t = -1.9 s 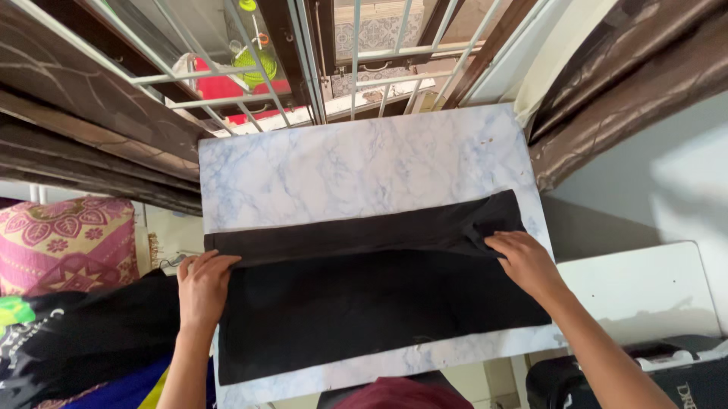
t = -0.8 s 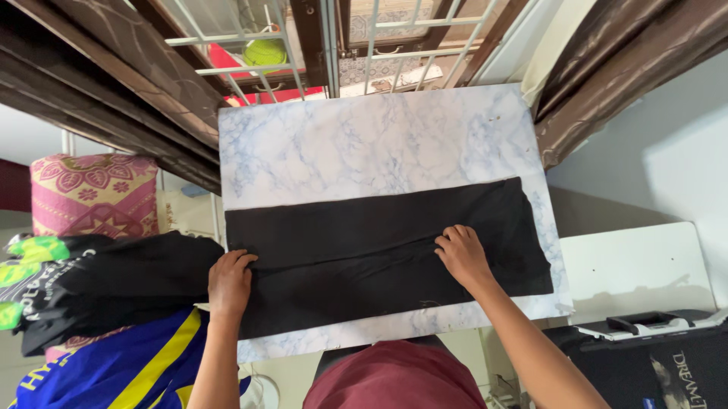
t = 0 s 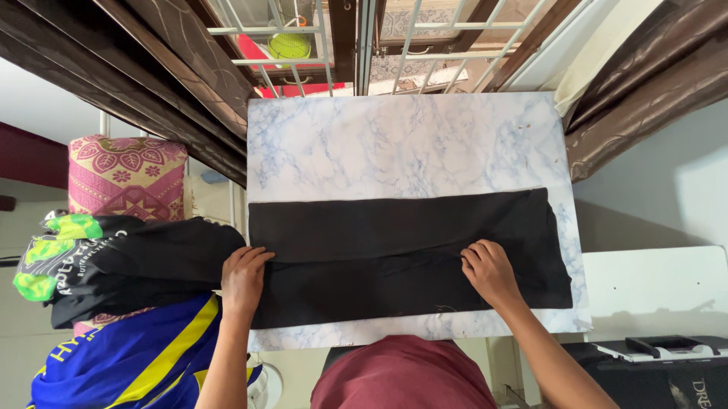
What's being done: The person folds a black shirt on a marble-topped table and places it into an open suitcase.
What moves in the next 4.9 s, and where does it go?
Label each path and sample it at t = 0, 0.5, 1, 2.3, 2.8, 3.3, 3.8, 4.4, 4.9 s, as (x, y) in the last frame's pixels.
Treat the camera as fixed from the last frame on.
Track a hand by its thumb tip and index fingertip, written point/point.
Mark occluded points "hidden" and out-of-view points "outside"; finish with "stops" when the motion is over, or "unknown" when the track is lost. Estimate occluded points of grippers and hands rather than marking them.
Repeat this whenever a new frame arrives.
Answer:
left hand: (262, 263)/(269, 252) (319, 234)/(305, 210) (304, 218)/(274, 200) (305, 210)/(283, 188) (377, 227)/(362, 197) (293, 224)/(269, 201) (357, 237)/(339, 211) (356, 239)/(339, 211) (471, 266)/(475, 248)
right hand: (463, 259)/(465, 253) (408, 244)/(413, 215) (392, 249)/(406, 214) (390, 248)/(406, 215) (391, 250)/(405, 215) (391, 250)/(407, 216) (394, 249)/(405, 214) (502, 284)/(505, 272) (549, 265)/(548, 262)

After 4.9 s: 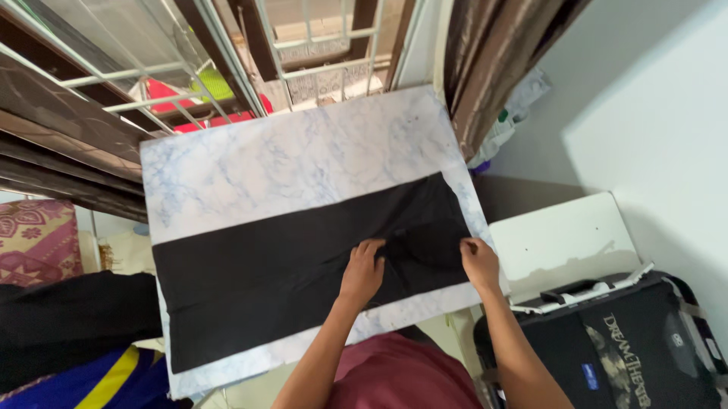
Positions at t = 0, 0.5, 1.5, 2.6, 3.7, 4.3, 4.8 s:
black shirt: (324, 270) (330, 266) (330, 268) (320, 266) (313, 260) (310, 260) (308, 256)
left hand: (382, 260)/(382, 241) (409, 251)/(409, 236) (380, 254)/(378, 238) (367, 237)/(368, 207) (419, 203)/(425, 175) (419, 207)/(421, 175) (375, 211)/(366, 192)
right hand: (464, 243)/(464, 241) (446, 245)/(460, 237) (466, 236)/(468, 239) (440, 174)/(444, 181) (438, 171)/(444, 184) (437, 171)/(447, 182) (414, 197)/(415, 177)

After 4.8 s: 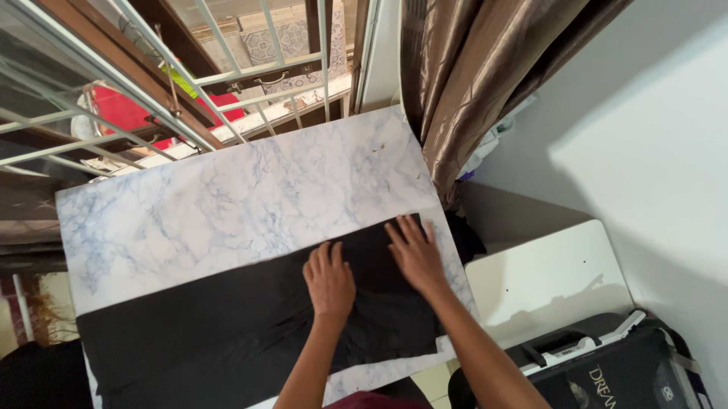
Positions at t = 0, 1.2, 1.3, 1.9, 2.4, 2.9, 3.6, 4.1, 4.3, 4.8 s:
black shirt: (271, 324) (288, 327) (289, 327) (296, 331) (286, 333) (287, 335) (287, 331) (291, 334) (290, 333) (284, 333)
left hand: (346, 265)/(336, 243) (356, 349)/(345, 340) (356, 350)/(345, 337) (356, 325)/(352, 315) (339, 265)/(331, 262) (328, 270)/(322, 264) (338, 299)/(337, 293) (342, 290)/(337, 276) (370, 286)/(359, 257) (378, 295)/(353, 258)
right hand: (390, 245)/(391, 223) (431, 336)/(442, 325) (431, 342)/(445, 327) (447, 297)/(444, 289) (415, 234)/(420, 227) (425, 242)/(424, 232) (434, 281)/(435, 275) (442, 281)/(443, 274) (391, 292)/(391, 273) (424, 285)/(431, 257)

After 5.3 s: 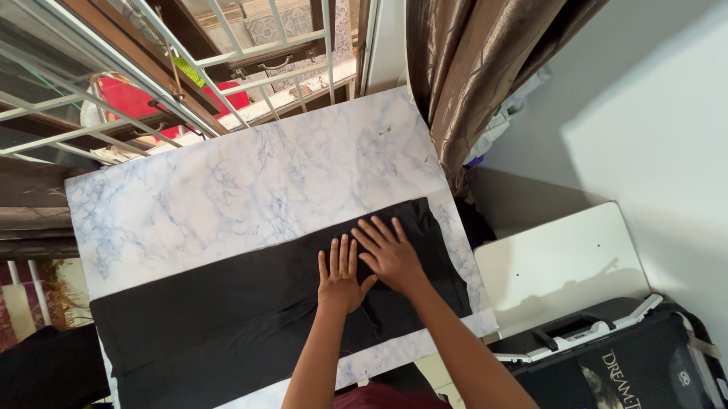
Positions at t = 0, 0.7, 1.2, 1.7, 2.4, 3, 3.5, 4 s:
black shirt: (284, 311) (281, 316) (287, 313) (300, 312) (305, 308) (302, 316) (277, 327) (272, 327)
right hand: (361, 256)/(356, 229) (395, 244)/(406, 215) (423, 259)/(431, 232) (378, 302)/(389, 265) (382, 305)/(392, 265) (253, 338)/(252, 326) (131, 366)/(149, 359) (128, 352)/(153, 350)

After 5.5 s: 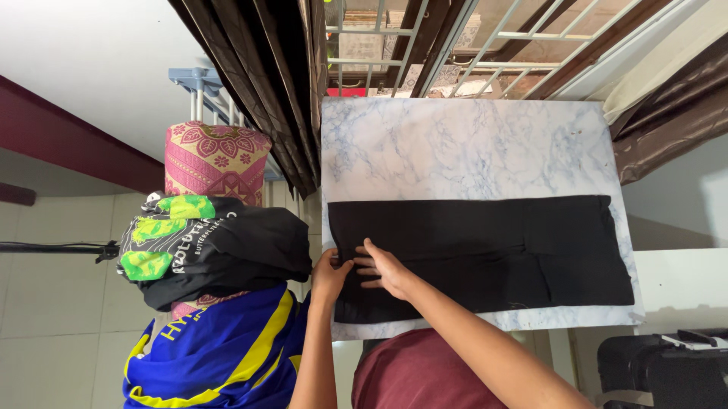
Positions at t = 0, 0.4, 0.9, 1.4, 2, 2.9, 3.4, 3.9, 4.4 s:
black shirt: (480, 256) (484, 255) (536, 255) (547, 253) (520, 254) (513, 250) (521, 250) (514, 247) (512, 249)
left hand: (351, 261)/(342, 252) (364, 259)/(345, 240) (439, 253)/(421, 226) (506, 254)/(492, 228) (511, 253)/(498, 230) (504, 247)/(491, 234) (431, 251)/(421, 254) (433, 262)/(422, 244) (446, 267)/(428, 244)
right hand: (369, 241)/(358, 250) (373, 239)/(362, 242) (457, 235)/(429, 231) (537, 237)/(501, 234) (536, 258)/(525, 260) (529, 268)/(525, 262) (519, 271)/(522, 265) (501, 274)/(497, 260) (489, 281)/(490, 252)

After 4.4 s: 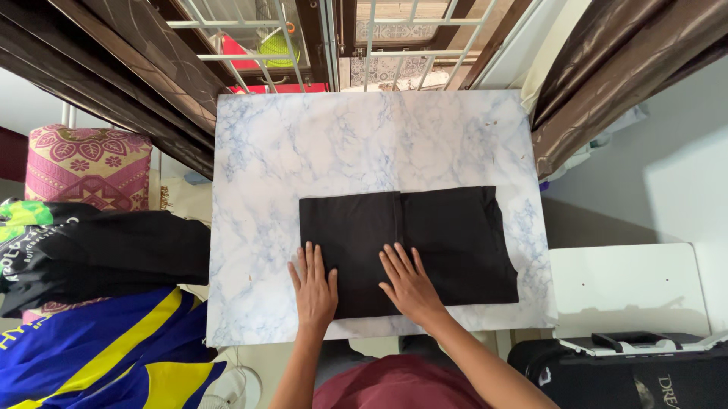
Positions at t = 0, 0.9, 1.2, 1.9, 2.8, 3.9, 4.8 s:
black shirt: (406, 251) (400, 245) (399, 244) (397, 248) (400, 250) (406, 261) (383, 265)
left hand: (334, 270)/(315, 247) (314, 230)/(304, 205) (306, 224)/(298, 201) (315, 233)/(304, 211) (332, 275)/(315, 252) (310, 257)/(299, 258) (284, 261)/(275, 256)
right hand: (380, 286)/(383, 254) (311, 231)/(308, 206) (306, 225)/(305, 202) (383, 208)/(394, 181) (369, 278)/(379, 248) (408, 257)/(425, 229) (359, 242)/(362, 253)

